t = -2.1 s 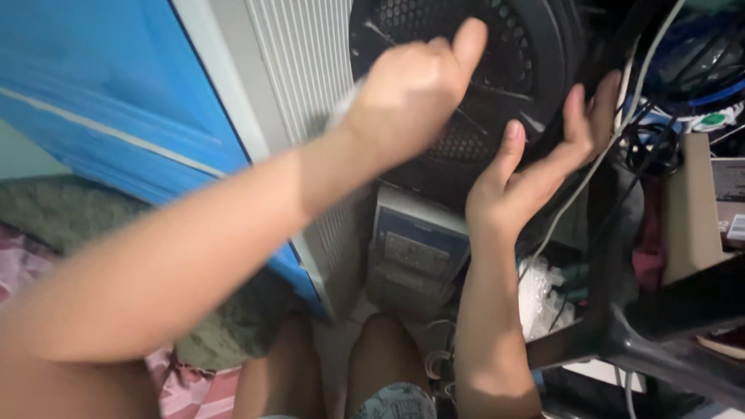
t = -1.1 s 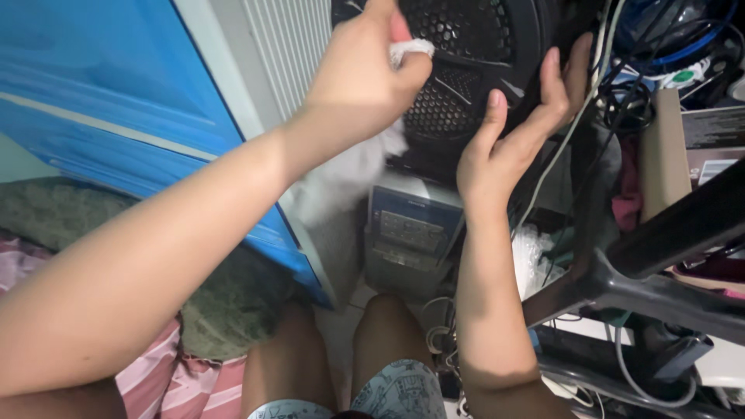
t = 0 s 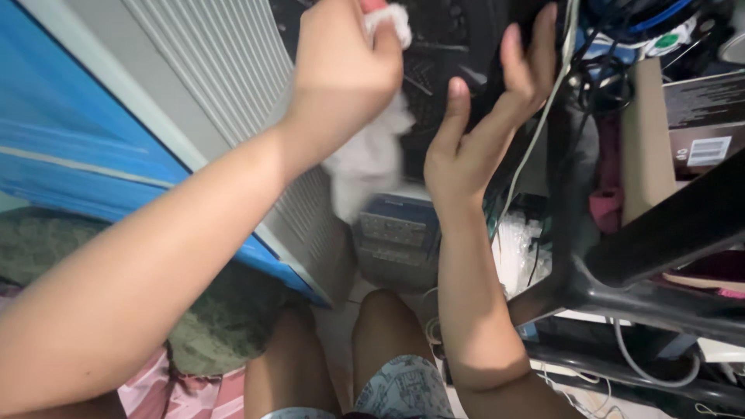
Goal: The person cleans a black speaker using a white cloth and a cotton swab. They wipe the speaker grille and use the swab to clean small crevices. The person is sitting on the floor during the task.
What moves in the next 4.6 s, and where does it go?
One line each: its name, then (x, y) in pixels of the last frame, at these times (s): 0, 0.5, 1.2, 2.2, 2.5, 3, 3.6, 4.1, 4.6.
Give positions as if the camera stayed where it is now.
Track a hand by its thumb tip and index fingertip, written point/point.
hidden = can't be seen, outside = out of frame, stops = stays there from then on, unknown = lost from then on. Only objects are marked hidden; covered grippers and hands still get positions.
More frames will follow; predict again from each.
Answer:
white cloth: (367, 145) (278, 50) (333, 202) (352, 189) (316, 213) (306, 216) (279, 125) (287, 153) (242, 203)
cotton swab: hidden hidden hidden hidden hidden (345, 204) (381, 113) (354, 63) (344, 51)
left hand: (384, 18)/(381, 14) (417, 43)/(428, 19) (348, 80)/(335, 53) (336, 130)/(354, 124) (319, 137)/(333, 134) (297, 151)/(321, 150) (305, 30)/(274, 16) (316, 65)/(316, 9) (312, 70)/(315, 15)
right hand: (461, 75)/(514, 34) (468, 78)/(522, 36) (475, 80)/(528, 41) (399, 152)/(399, 151) (339, 184)/(338, 165) (345, 191)/(345, 188) (368, 109)/(376, 111) (353, 41)/(351, 57) (342, 31)/(340, 49)

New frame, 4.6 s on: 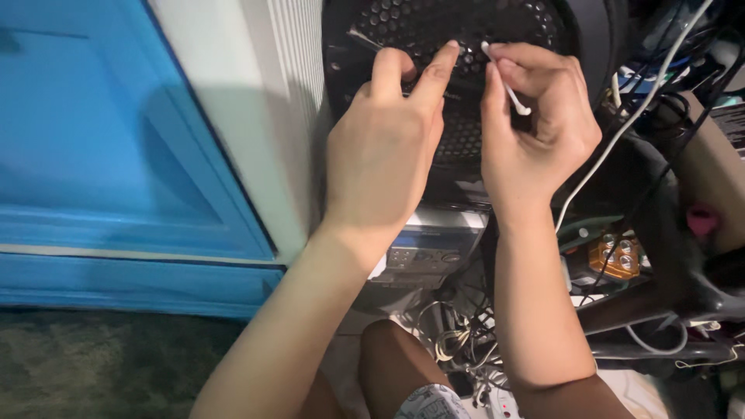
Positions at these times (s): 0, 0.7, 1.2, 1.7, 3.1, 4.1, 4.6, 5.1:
white cloth: (378, 265) (381, 272) (393, 280) (386, 272) (386, 277) (393, 295) (378, 289) (381, 282)
cotton swab: (504, 80) (519, 78) (523, 84) (498, 86) (522, 73) (546, 72) (518, 86) (500, 77)
left hand: (436, 104)/(455, 45) (441, 102)/(459, 33) (447, 106)/(443, 30) (439, 105)/(429, 54) (436, 110)/(430, 51) (451, 125)/(447, 57) (441, 127)/(439, 63) (450, 121)/(449, 53)
right hand: (494, 59)/(506, 79) (515, 55)/(522, 75) (515, 61)/(528, 77) (488, 60)/(498, 78) (508, 56)/(519, 73) (536, 57)/(544, 71) (509, 58)/(520, 72) (484, 63)/(503, 71)

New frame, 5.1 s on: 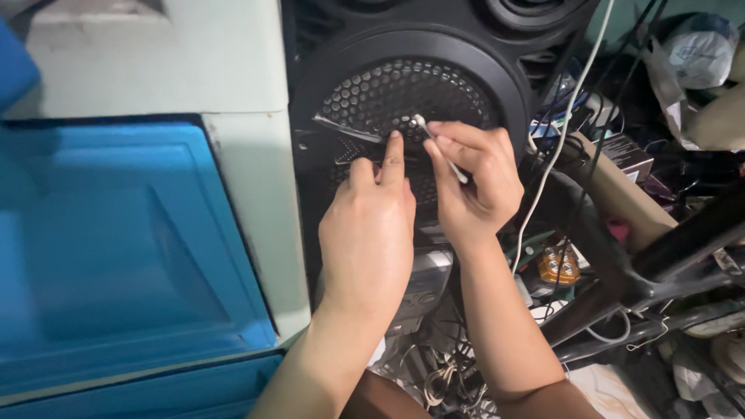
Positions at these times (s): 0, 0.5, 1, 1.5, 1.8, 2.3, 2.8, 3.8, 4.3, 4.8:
white cloth: (378, 349) (383, 352) (386, 356) (392, 357) (390, 362) (398, 353) (393, 363) stops
cotton swab: (441, 149) (444, 141) (450, 142) (475, 153) (509, 153) (401, 151) (397, 150) (400, 159) (394, 169) (389, 159)
left hand: (407, 188)/(395, 134) (415, 193)/(403, 132) (413, 195)/(403, 134) (398, 180)/(358, 137) (387, 188)/(321, 134) (384, 190)/(319, 132) (376, 200)/(320, 130) (378, 195)/(327, 133) (376, 188)/(332, 132) (365, 187)/(330, 135)
right hand: (426, 139)/(443, 145) (431, 129)/(445, 141) (433, 129)/(448, 141) (470, 140)/(477, 151) (503, 145)/(512, 151) (386, 146)/(400, 150) (378, 142)/(386, 143) (381, 147)/(402, 157) (368, 146)/(388, 157) (369, 152)/(394, 163)

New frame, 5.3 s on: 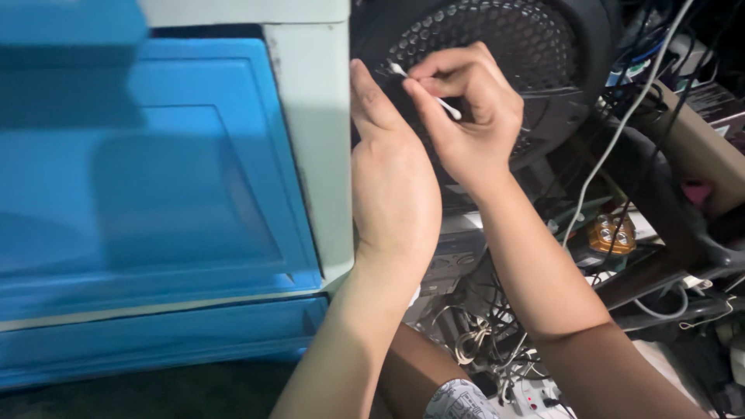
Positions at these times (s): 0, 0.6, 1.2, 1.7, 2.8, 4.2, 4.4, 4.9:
cotton swab: (426, 92) (411, 80) (453, 99) (435, 92) hidden (467, 69) (459, 75) (459, 76)
left hand: (394, 118)/(348, 57) (392, 127)/(340, 62) (380, 137)/(334, 64) (392, 151)/(352, 73) (379, 142)/(343, 81) (368, 121)/(341, 84) (368, 122)/(343, 88) (375, 122)/(353, 86)
right hand: (410, 81)/(436, 97) (394, 71)/(417, 84) (434, 90)/(456, 100) (415, 87)/(430, 89) (438, 106)/(419, 85) (465, 72)/(463, 69) (459, 76)/(457, 71) (459, 80)/(460, 76)

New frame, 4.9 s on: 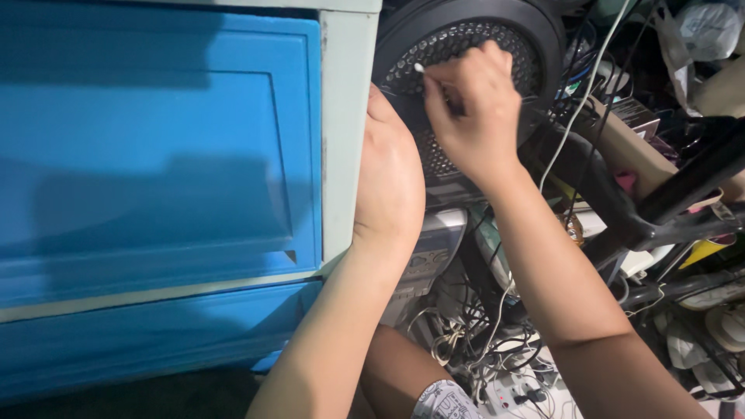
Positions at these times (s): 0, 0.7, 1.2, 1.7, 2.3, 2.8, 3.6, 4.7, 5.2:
white cloth: hidden hidden (412, 270) (434, 215) (453, 174) (421, 159) (417, 150) (425, 137) (423, 145)
cotton swab: (433, 77) (434, 74) (465, 137) (500, 171) hidden hidden hidden hidden hidden
left hand: (356, 115)/(337, 78) (367, 127)/(346, 69) (411, 112)/(387, 89) (431, 140)/(416, 98) (447, 177)/(480, 130) (388, 120)/(340, 76) (390, 128)/(347, 81) (393, 119)/(352, 94) (394, 125)/(358, 90)
right hand: (433, 82)/(435, 77) (431, 76)/(436, 77) (467, 141)/(467, 136) (493, 174)/(503, 169) (450, 138)/(459, 115) (430, 106)/(434, 99) (410, 93)/(419, 81) (449, 91)/(448, 81) (428, 95)/(429, 88)

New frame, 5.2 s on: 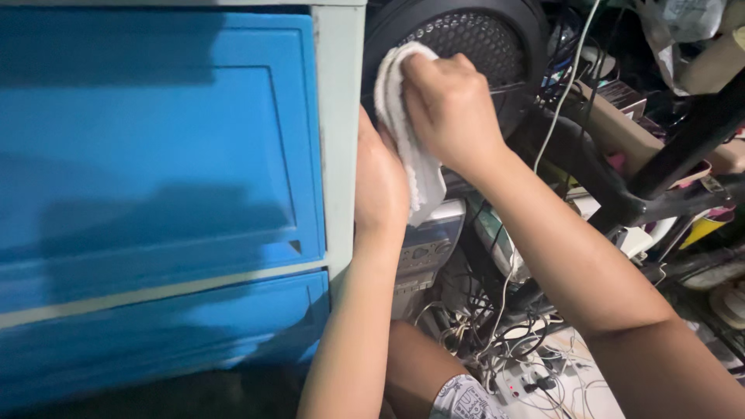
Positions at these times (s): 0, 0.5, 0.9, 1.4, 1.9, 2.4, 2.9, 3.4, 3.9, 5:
white cloth: (407, 134) (396, 138) (457, 152) (455, 147) (447, 137) (498, 177) (493, 203) (486, 194) (473, 206) (487, 194)
left hand: (378, 116)/(343, 84) (355, 106)/(356, 84) (386, 112)/(333, 79) (389, 107)/(335, 71) (387, 125)/(335, 71) (366, 144)/(338, 97) (401, 180)/(389, 135) (398, 183)/(382, 144) (397, 199)/(423, 143) (391, 194)/(409, 141)
right hand: (410, 85)/(410, 78) (395, 79)/(397, 72) (497, 107)/(497, 96) (486, 90)/(484, 79) (487, 79)/(483, 72) (544, 140)/(540, 139) (517, 173)/(512, 161) (509, 165)/(509, 153) (494, 166)/(495, 164) (504, 163)/(498, 158)

